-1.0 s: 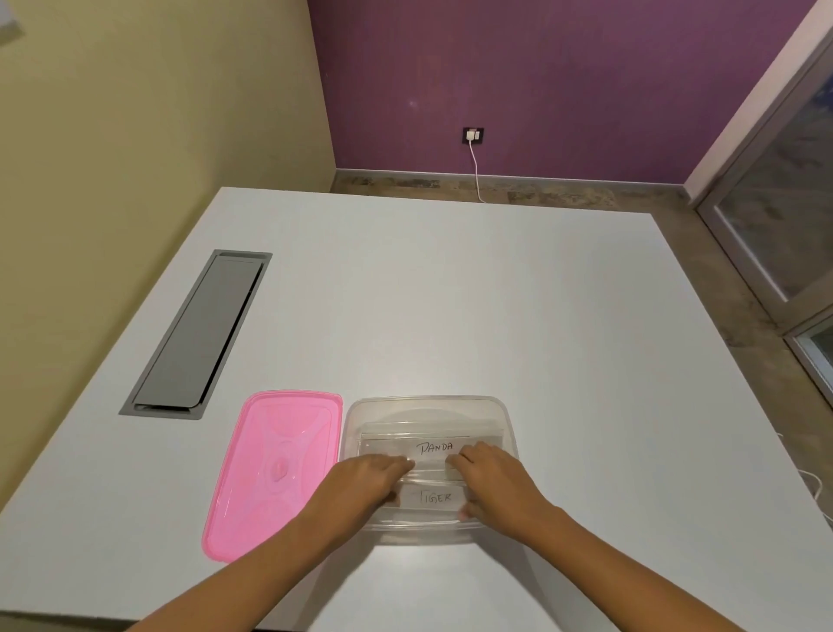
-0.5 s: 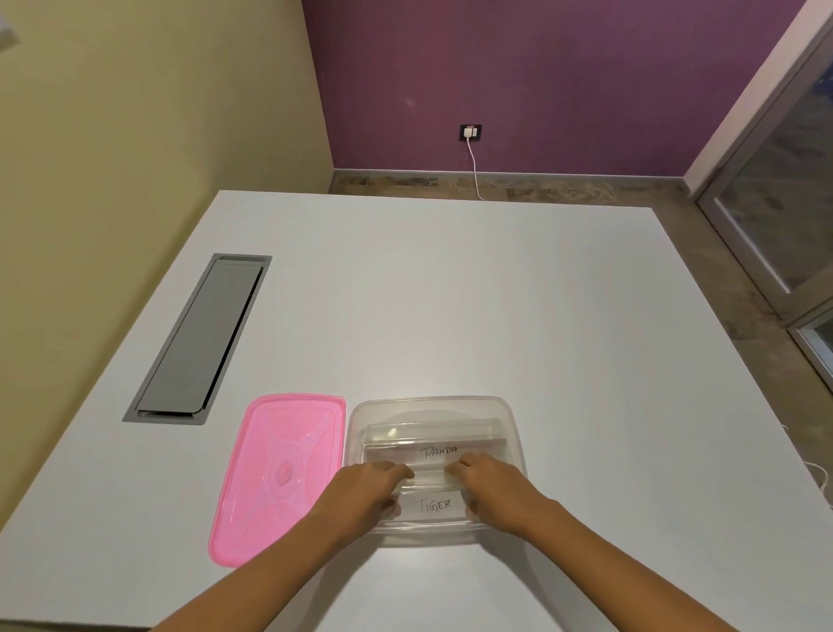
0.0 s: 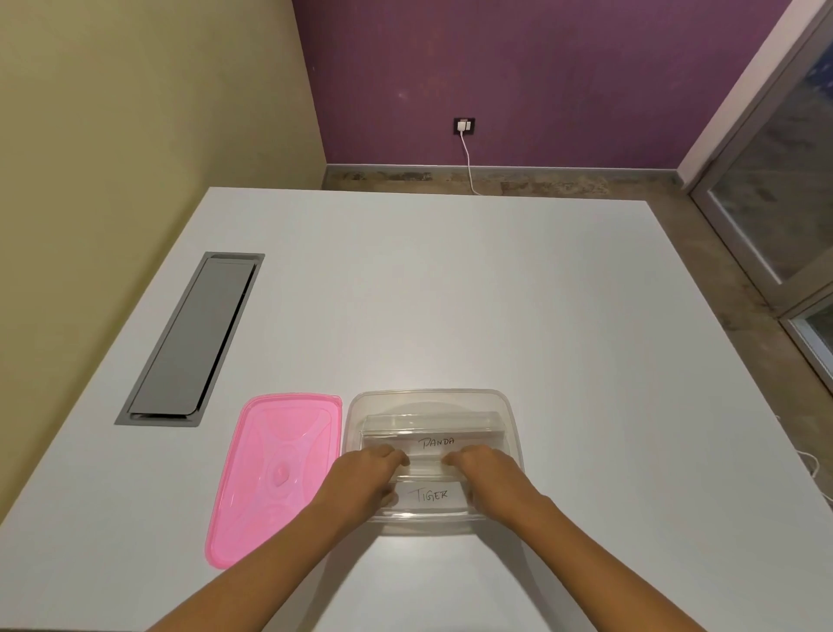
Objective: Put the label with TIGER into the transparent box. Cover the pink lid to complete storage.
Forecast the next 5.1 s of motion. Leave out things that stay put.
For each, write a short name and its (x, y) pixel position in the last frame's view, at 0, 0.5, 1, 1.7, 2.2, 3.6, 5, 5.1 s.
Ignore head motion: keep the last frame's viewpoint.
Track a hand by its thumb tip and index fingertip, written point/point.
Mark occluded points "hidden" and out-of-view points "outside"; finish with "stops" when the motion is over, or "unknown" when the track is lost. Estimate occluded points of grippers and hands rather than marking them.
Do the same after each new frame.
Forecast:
pink plastic lid: (279, 474) (279, 474) (279, 474) (260, 419) (391, 405) (431, 447) (427, 456) (426, 456)
left hand: (394, 483)/(408, 453) (346, 467)/(350, 467) (328, 556)/(313, 551) (208, 412)/(214, 406) (264, 355)/(284, 364) (348, 391)/(352, 398) (353, 381)/(351, 379) (345, 390)/(349, 383)
right hand: (480, 480)/(446, 456) (456, 479)/(436, 444) (422, 481)/(405, 462) (425, 435)/(421, 402) (480, 400)/(471, 398) (518, 410)/(517, 419) (498, 394)/(487, 400) (497, 393)/(487, 400)

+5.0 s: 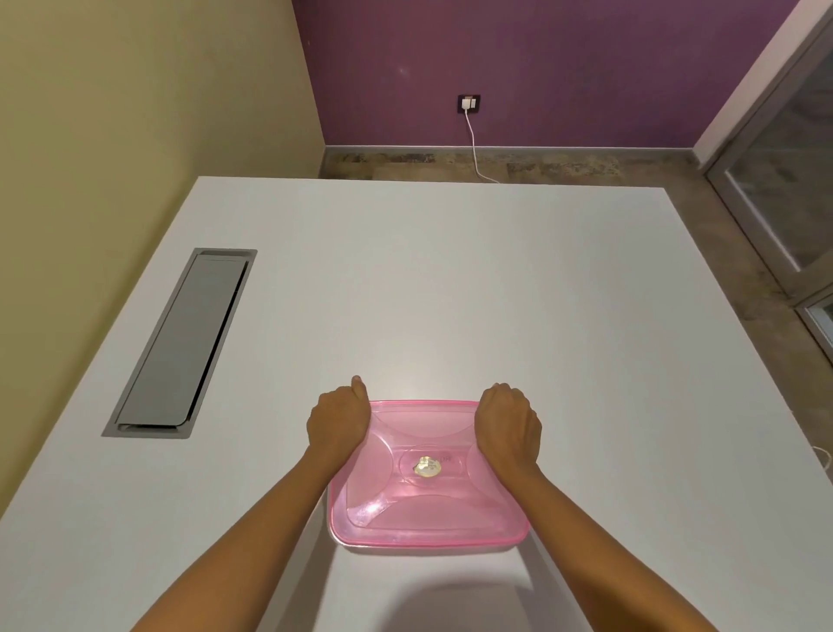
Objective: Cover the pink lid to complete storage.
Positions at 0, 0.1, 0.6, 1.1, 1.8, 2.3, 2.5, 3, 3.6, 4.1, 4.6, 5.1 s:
left hand: (349, 394)/(347, 390) (340, 404)/(344, 394) (343, 382)/(344, 411) (330, 411)/(319, 398) (337, 409)/(333, 429) (331, 418)/(330, 443) (325, 465)/(331, 494) (305, 487)/(327, 501) (329, 416)/(330, 439) (332, 412)/(336, 410) (342, 407)/(341, 406) (366, 452)/(337, 410)
right hand: (503, 407)/(492, 415) (502, 406)/(492, 416) (503, 403)/(492, 415) (503, 403)/(495, 413) (480, 417)/(485, 416) (500, 421)/(511, 411) (522, 463)/(524, 474) (502, 479)/(514, 481) (514, 416)/(519, 434) (506, 413)/(495, 416) (502, 396)/(502, 408) (500, 447)/(515, 447)

